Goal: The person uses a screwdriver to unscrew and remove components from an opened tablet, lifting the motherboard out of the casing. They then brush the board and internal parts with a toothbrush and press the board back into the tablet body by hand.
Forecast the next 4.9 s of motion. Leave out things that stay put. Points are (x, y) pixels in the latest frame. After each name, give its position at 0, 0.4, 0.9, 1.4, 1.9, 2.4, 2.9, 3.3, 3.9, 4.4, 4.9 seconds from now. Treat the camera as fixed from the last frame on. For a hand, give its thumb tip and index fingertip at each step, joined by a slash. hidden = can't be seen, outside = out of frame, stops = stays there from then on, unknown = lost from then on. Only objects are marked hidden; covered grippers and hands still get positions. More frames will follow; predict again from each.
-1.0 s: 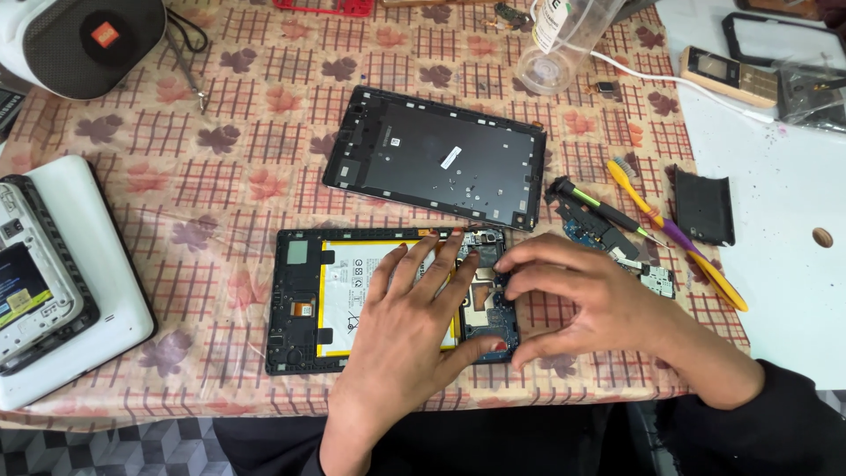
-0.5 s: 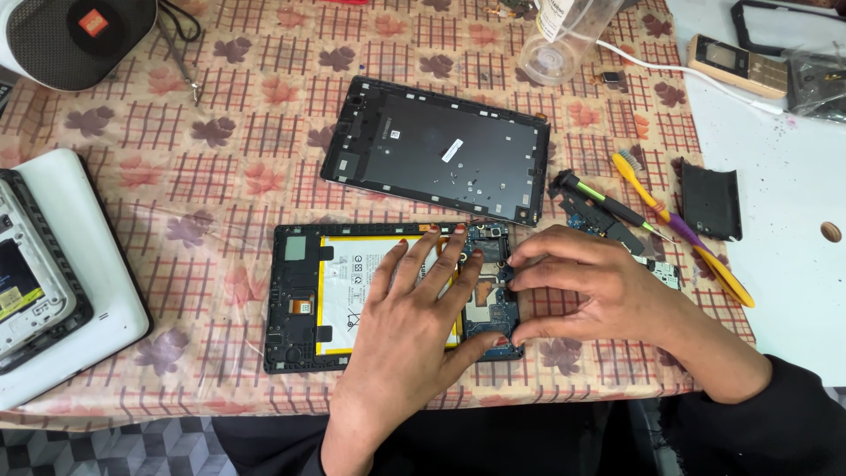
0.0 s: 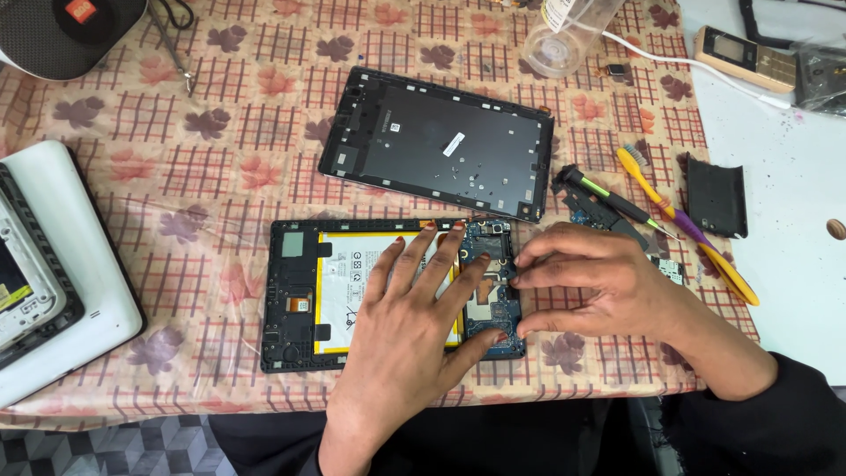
left hand: (497, 336)/(477, 266) (507, 340)/(475, 255) (508, 343)/(475, 257) (508, 341)/(473, 258) (507, 343)/(473, 258) (514, 357)/(472, 262) (514, 371)/(490, 251) (510, 346)/(494, 254) (490, 341)/(473, 280) (480, 335)/(456, 274) (481, 339)/(458, 278)
right hand: (526, 335)/(520, 285) (531, 293)/(522, 279) (524, 297)/(524, 281) (519, 297)/(519, 275) (521, 292)/(519, 277) (527, 296)/(524, 278) (531, 292)/(527, 274) (539, 300)/(543, 288) (555, 271)/(531, 280) (524, 297)/(491, 285) (527, 302)/(496, 288)

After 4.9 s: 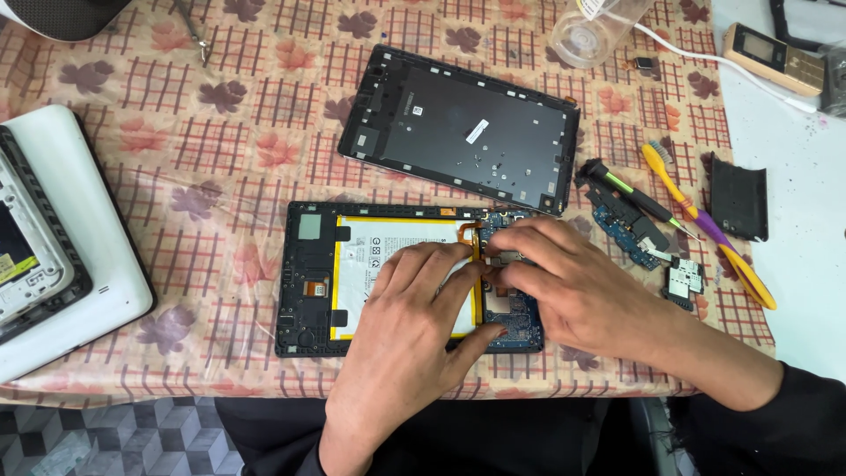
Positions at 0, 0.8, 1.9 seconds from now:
right hand: (540, 298)/(510, 282) (546, 260)/(507, 260) (554, 237)/(505, 229)

